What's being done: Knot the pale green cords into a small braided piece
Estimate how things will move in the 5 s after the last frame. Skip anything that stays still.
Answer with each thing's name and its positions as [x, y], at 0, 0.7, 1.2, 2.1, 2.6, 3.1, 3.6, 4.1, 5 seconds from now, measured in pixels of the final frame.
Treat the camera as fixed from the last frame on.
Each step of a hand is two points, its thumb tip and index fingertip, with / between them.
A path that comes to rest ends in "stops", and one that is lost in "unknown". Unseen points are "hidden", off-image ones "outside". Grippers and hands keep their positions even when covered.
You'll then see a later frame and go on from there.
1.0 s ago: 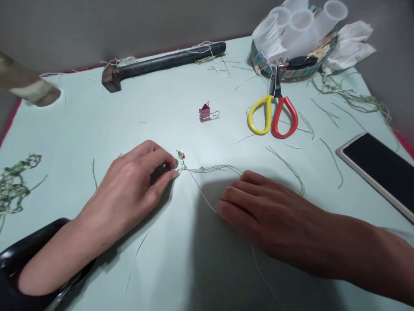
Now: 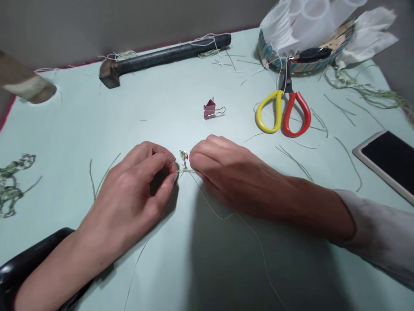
left hand: [171, 172]/[176, 179] [180, 166]/[181, 168] [185, 163]/[181, 189] unknown
right hand: [206, 166]/[196, 177] [203, 169]/[195, 175] [197, 167]/[197, 179] [197, 169]/[207, 181] [205, 166]/[212, 179] [203, 170]/[211, 179] [209, 172]/[210, 185] [191, 177]/[195, 175] [203, 172]/[201, 177]

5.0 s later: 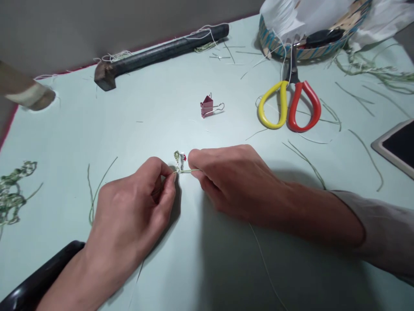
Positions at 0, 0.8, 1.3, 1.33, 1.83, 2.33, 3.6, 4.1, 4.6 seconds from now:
right hand: [202, 174]/[200, 179] [210, 174]/[205, 182] [200, 178]/[210, 186] [201, 177]/[210, 186] [206, 174]/[205, 182] [208, 173]/[205, 182] [206, 181]/[208, 191] [208, 181]/[211, 191] [197, 172]/[201, 185]

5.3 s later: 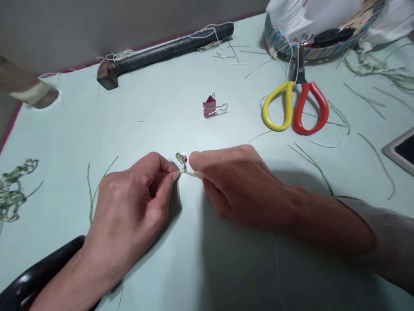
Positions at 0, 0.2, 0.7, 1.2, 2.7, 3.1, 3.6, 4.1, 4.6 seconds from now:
left hand: [172, 174]/[172, 183] [176, 174]/[173, 187] [179, 190]/[174, 200] [174, 198]/[175, 200] [168, 193]/[157, 217] [170, 192]/[169, 210] [167, 195]/[166, 216] [171, 196]/[159, 222] [172, 195]/[157, 225]
right hand: [208, 177]/[207, 184] [203, 175]/[202, 180] [212, 205]/[229, 225] [275, 203]/[256, 193] [206, 233]/[199, 250] [217, 223]/[206, 218] [179, 221]/[165, 216] [179, 194]/[182, 203] [179, 186]/[187, 198]

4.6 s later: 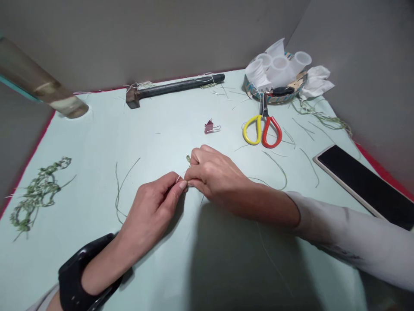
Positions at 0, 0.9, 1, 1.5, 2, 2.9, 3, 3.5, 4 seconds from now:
left hand: [186, 181]/[175, 202] [188, 183]/[179, 199] [188, 184]/[179, 201] [188, 184]/[187, 192] [187, 188]/[186, 198] [180, 194]/[181, 199] [180, 194]/[182, 200] [174, 199]/[182, 199] [173, 198]/[181, 199]
right hand: [187, 179]/[193, 188] [188, 177]/[184, 185] [188, 178]/[182, 184] [190, 177]/[183, 185] [190, 178]/[183, 188] [246, 244]/[251, 260] [211, 221]/[213, 222] [182, 201]/[189, 196] [205, 189]/[211, 197]

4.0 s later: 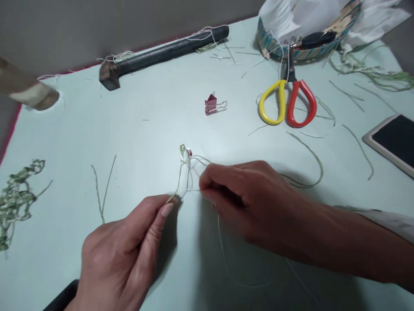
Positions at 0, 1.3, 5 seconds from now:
left hand: [164, 212]/[177, 208] [153, 210]/[165, 216] [183, 170]/[183, 175]
right hand: [210, 192]/[219, 205] [238, 134]/[236, 149] [217, 227]/[209, 227]

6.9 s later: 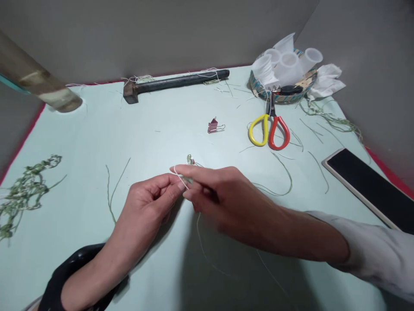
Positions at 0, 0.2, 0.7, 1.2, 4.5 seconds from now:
left hand: [189, 184]/[191, 194] [186, 184]/[189, 194] [185, 182]/[183, 200] [189, 180]/[182, 201] unknown
right hand: [190, 193]/[173, 194] [205, 198]/[188, 198] [205, 189]/[197, 196] [188, 175]/[194, 187] [231, 162]/[236, 162]

